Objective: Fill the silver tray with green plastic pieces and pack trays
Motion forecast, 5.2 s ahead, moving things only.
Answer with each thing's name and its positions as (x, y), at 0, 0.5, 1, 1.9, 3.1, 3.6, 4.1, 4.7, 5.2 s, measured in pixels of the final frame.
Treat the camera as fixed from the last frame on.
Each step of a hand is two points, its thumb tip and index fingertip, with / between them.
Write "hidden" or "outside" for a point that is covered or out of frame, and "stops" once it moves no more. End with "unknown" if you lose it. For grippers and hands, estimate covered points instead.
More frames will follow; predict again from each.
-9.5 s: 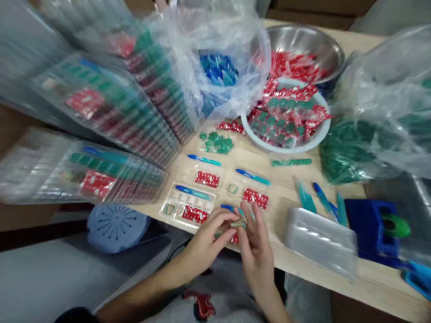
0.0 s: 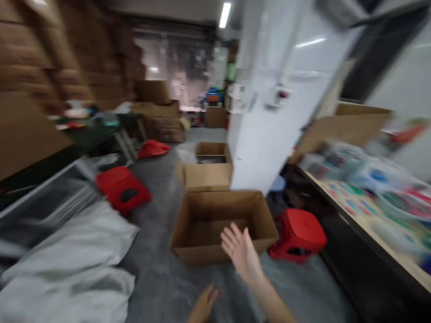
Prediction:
left hand: (224, 282)/(224, 279) outside/(413, 276) (360, 272)/(364, 294) (286, 204)/(284, 207) (283, 214)/(279, 215) (281, 215)/(277, 217) (292, 209)/(290, 213) (329, 200)/(320, 199) unknown
right hand: (245, 229)/(227, 224) (355, 316)/(346, 301) outside/(429, 284) (312, 252)/(315, 249) unknown

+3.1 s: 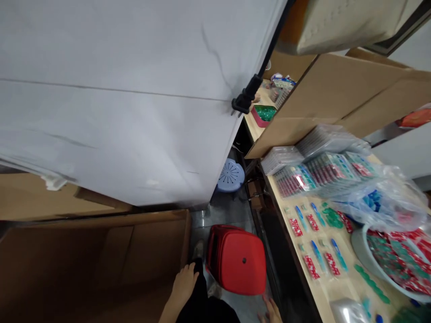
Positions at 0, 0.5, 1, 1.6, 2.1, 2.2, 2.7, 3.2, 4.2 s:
left hand: (194, 273)/(194, 265) (193, 272)/(191, 265) (210, 270)/(210, 266) outside/(255, 280) unknown

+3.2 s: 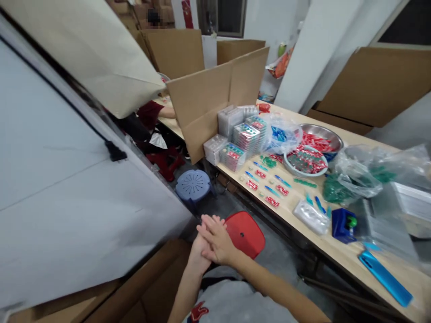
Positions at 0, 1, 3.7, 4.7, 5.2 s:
right hand: (198, 251)/(194, 229) (223, 212)/(213, 213) (215, 120)/(210, 127) (289, 162)/(285, 166) (309, 183)/(318, 177)

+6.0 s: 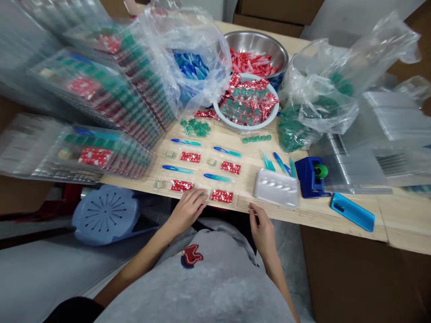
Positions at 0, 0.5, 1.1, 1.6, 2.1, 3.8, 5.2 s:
clear plastic tray with a row of green squares: hidden (248, 96) (248, 96) (248, 96) (251, 99) (259, 191) (220, 184)
left hand: (207, 205)/(210, 200) (231, 177)/(258, 190) (241, 106)/(244, 99) (255, 108)/(248, 109) (268, 98)/(264, 100) (232, 201)/(232, 203) (200, 200)/(205, 194)
right hand: (252, 212)/(248, 205) (253, 197)/(261, 180) (294, 206)/(293, 198) (290, 201)/(285, 195) (287, 201)/(282, 195) (247, 170)/(236, 162) (238, 192)/(236, 184)

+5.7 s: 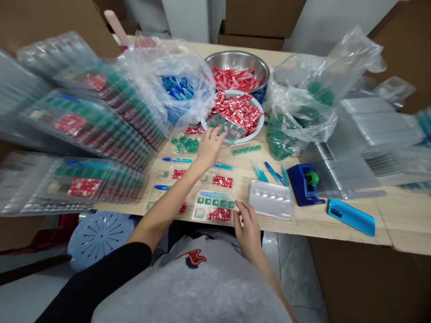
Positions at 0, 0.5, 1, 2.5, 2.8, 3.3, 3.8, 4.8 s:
clear plastic tray with a row of green squares: (226, 125) (227, 110) (225, 177) (220, 171) (224, 171) stops
clear plastic tray with a row of green squares: (222, 131) (222, 131) (222, 131) (222, 131) (222, 131) (212, 150) (179, 161) (176, 167)
left hand: (219, 142)/(225, 137) (214, 129)/(214, 133) (208, 191)/(196, 180) (203, 167)/(208, 160) (223, 149)/(228, 148) (189, 164)/(185, 167) (154, 169)/(152, 161) (167, 172)/(164, 163)
right hand: (236, 213)/(231, 202) (250, 208)/(245, 201) (237, 173)/(233, 163) (231, 171)/(233, 167) (235, 174)/(232, 166) (230, 168)/(229, 158) (195, 164)/(201, 153) (193, 170)/(191, 164)

